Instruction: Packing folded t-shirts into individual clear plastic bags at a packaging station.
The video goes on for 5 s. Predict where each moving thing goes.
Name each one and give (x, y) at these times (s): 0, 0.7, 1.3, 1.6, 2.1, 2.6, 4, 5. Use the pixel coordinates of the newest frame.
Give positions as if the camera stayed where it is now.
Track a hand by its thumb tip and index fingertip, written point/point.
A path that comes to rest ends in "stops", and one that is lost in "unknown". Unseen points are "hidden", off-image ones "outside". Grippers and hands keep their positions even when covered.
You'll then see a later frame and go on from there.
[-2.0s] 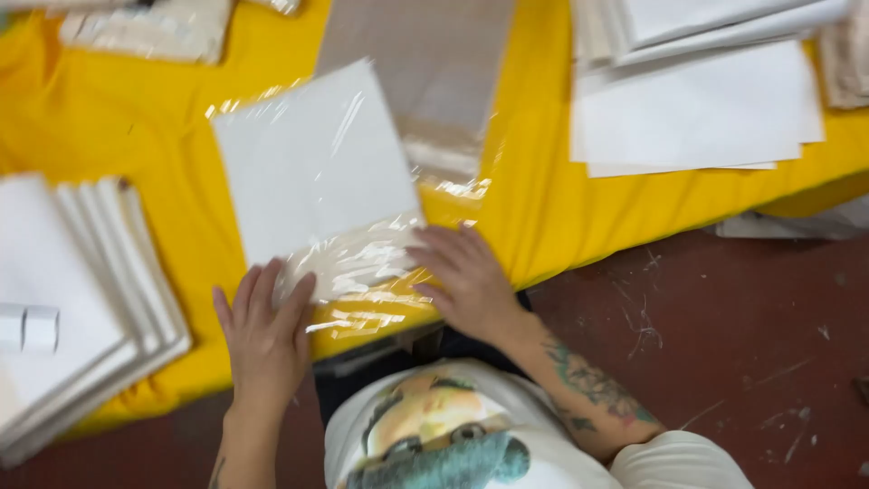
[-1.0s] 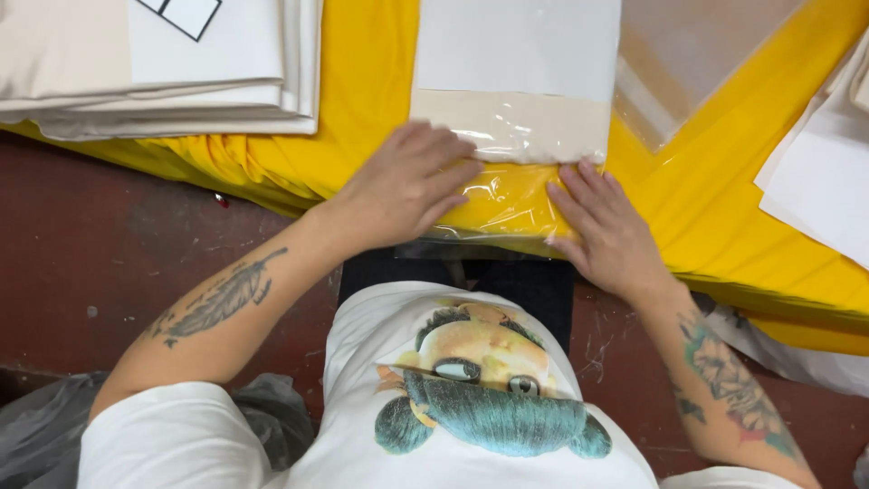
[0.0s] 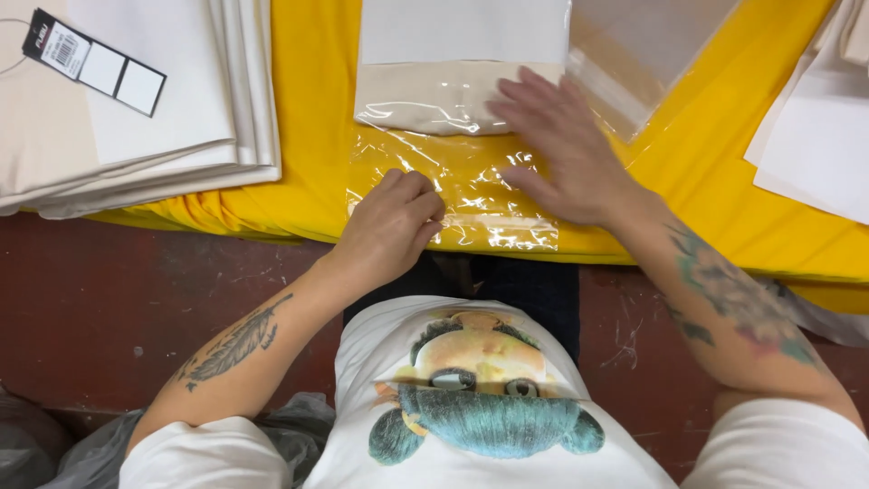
folded t-shirt in clear bag: (462, 61) (465, 64) (462, 66) (461, 65) (483, 38) (476, 77) (466, 69) (474, 86)
left hand: (441, 218)/(435, 218) (443, 213)/(441, 221) (323, 315)/(341, 302) (318, 355)/(334, 306) (526, 102)/(544, 50) (579, 32)/outside (434, 91)/(451, 58) (377, 199)/(390, 195)
right hand: (502, 170)/(490, 107) (469, 167)/(456, 108) (483, 146)/(464, 97) (594, 168)/(564, 138) (558, 191)/(533, 166) (549, 240)/(536, 211) (553, 228)/(537, 200) (576, 177)/(565, 185)

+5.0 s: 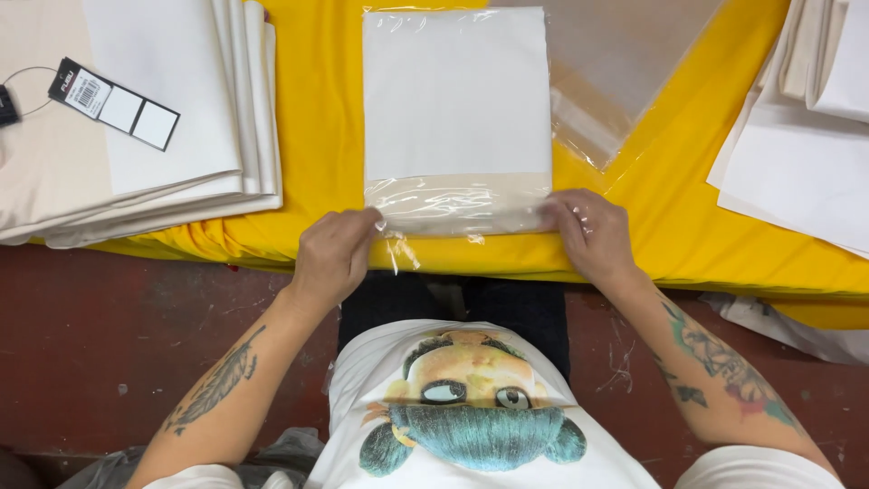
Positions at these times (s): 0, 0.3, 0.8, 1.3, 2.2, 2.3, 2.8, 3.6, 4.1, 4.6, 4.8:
folded t-shirt in clear bag: (458, 122) (453, 110) (459, 95) (480, 77) (477, 58) (474, 57) outside hidden hidden hidden hidden
folded cream t-shirt with tag and paper: (98, 102) (98, 102) (98, 102) (98, 102) (98, 102) (98, 102) (98, 102) (98, 102) (98, 102) (90, 102) (226, 146)
left hand: (371, 225)/(383, 222) (375, 177)/(380, 173) (371, 201)/(364, 208) (497, 178)/(495, 139) (455, 147)/(423, 91) (456, 184)/(437, 97) (333, 75)/(310, 36) (615, 34)/outside outside outside (142, 257)/(142, 241)
right hand: (554, 201)/(545, 209) (564, 158)/(547, 170) (551, 140)/(549, 144) (562, 127)/(558, 145) (525, 169)/(535, 113) (560, 154)/(543, 116) (565, 30)/outside (529, 63)/(551, 15) (314, 78)/(299, 79) (186, 108)/(198, 82) (334, 132)/(333, 81)

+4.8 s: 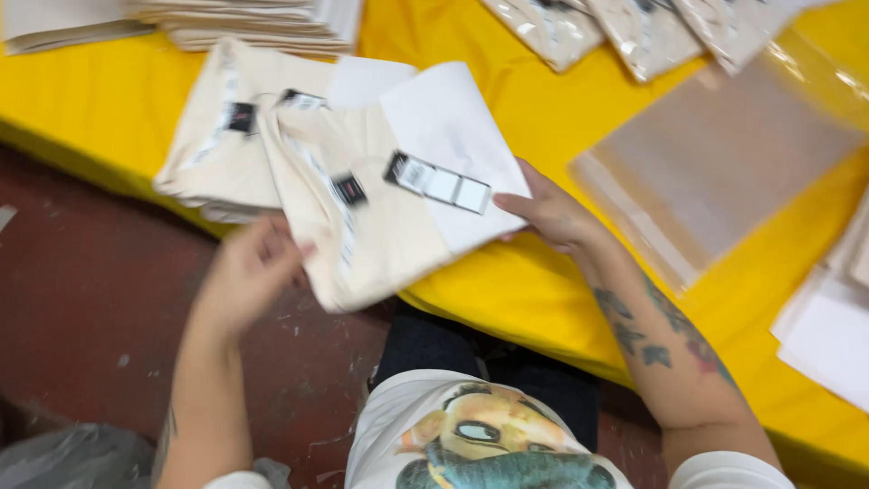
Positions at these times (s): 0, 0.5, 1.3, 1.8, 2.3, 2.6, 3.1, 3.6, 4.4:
folded cream t-shirt with tag and paper: (394, 183) (542, 280) (542, 280) (542, 280) (546, 282) (560, 286) (580, 297) (589, 296) (589, 296)
clear plastic bag: (720, 156) (720, 156) (742, 166) (745, 166) (709, 157) (697, 154) (710, 171) (726, 171) (717, 170)
left hand: (304, 250)/(303, 237) (539, 243)/(539, 232) (695, 178)/(659, 144) (614, 144)/(614, 140) (565, 142)/(563, 131) (563, 142)/(550, 140) (631, 149)/(605, 163) (626, 189)/(612, 186) (601, 177)/(590, 175)
right hand: (489, 199)/(492, 160) (653, 211)/(660, 196) (710, 172)/(696, 175) (735, 171)/(703, 166) (644, 270)/(697, 246) (667, 284)/(683, 265) (635, 269)/(671, 243) (657, 225)/(669, 217) (648, 233)/(652, 218)

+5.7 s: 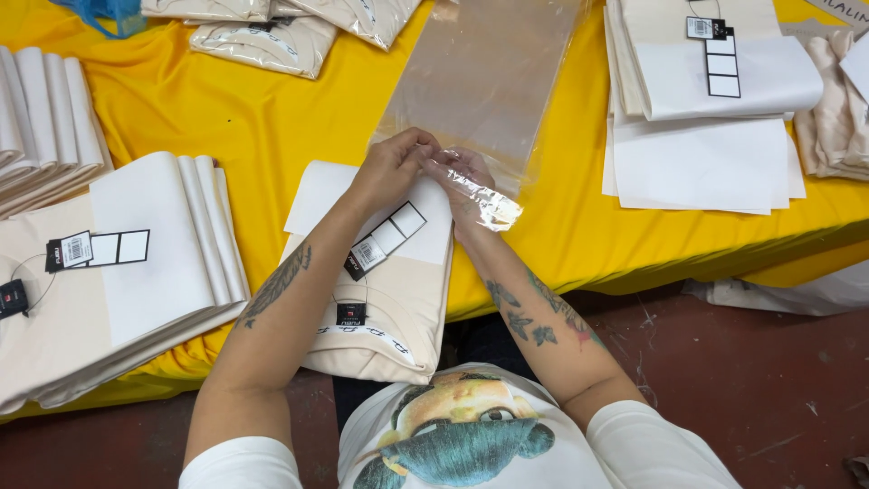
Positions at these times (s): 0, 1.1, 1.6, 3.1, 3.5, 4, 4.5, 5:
clear plastic bag: (478, 92) (474, 84) (484, 88) (474, 84) (473, 88) (469, 105) (468, 99) (443, 87)
left hand: (423, 146)/(436, 147) (436, 161)/(452, 148) (421, 134)/(435, 134) (418, 169)/(426, 158) (399, 146)/(359, 132) (422, 150)/(400, 134) (368, 136)/(361, 116) (316, 140)/(313, 135)
right hand: (423, 160)/(444, 152) (438, 154)/(443, 151) (454, 167)/(461, 163) (436, 188)/(437, 142) (466, 132)/(471, 140) (473, 136)/(460, 156) (418, 224)/(421, 192) (418, 194)/(444, 166)

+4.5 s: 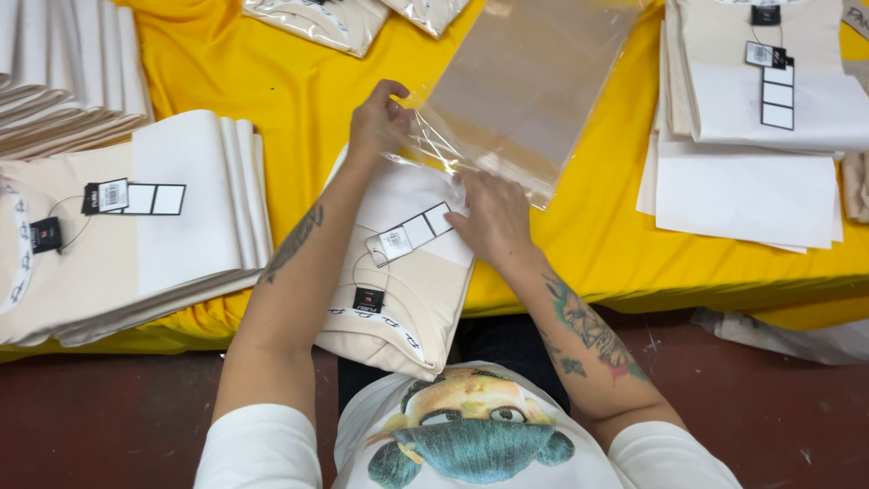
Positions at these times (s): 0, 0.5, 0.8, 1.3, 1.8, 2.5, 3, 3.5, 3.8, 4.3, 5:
folded cream t-shirt with tag and paper: (396, 265) (396, 265) (397, 261) (482, 260) (473, 263) (468, 263) (465, 266) (457, 267) stops
clear plastic bag: (516, 95) (488, 79) (473, 103) (494, 110) (486, 115) (473, 98) (528, 85) (520, 89) (503, 101) (463, 102) (436, 126)
left hand: (409, 120)/(405, 100) (357, 119)/(354, 113) (359, 123)/(366, 115) (390, 148)/(390, 142) (385, 188)/(387, 188) (446, 224)/(450, 190) (514, 211)/(513, 157) (497, 204)/(521, 187) (443, 199)/(466, 187) (372, 191)/(388, 176) (380, 254)/(387, 246)
right hand: (450, 214)/(457, 183) (454, 185)/(485, 159) (457, 213)/(493, 189) (520, 179)/(538, 139) (530, 191)/(553, 170) (503, 202)/(533, 177) (499, 213)/(512, 157) (502, 179)/(516, 147) (503, 187)/(505, 180) (501, 189)/(505, 168) (507, 230)/(533, 204)

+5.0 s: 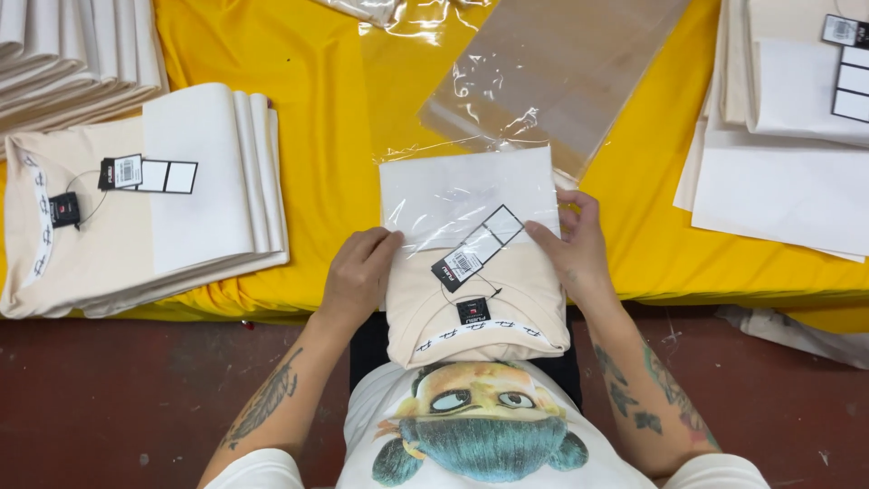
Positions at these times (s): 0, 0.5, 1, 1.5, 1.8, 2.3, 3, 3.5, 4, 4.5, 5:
folded cream t-shirt with tag and paper: (472, 255) (465, 202) (462, 199) (460, 197) (465, 196) (469, 173) (468, 182) (466, 184) (464, 184) (465, 187) (468, 174)
left hand: (392, 243)/(400, 235) (385, 192)/(390, 189) (450, 287)/(454, 259) (488, 304)/(497, 275) (484, 267)/(479, 256) (473, 236)/(465, 231) (458, 304)/(453, 295) (466, 212)/(464, 178) (463, 204)/(447, 185) (480, 228)/(474, 204) (495, 273)/(510, 234)
right hand: (528, 224)/(558, 196) (542, 190)/(557, 178) (519, 274)/(533, 239) (535, 278)/(537, 279) (507, 276)/(517, 252) (505, 257)/(497, 243) (498, 274)/(497, 256) (499, 253)/(498, 227) (507, 169)/(507, 148) (511, 141)/(515, 139) (503, 190)/(505, 184)

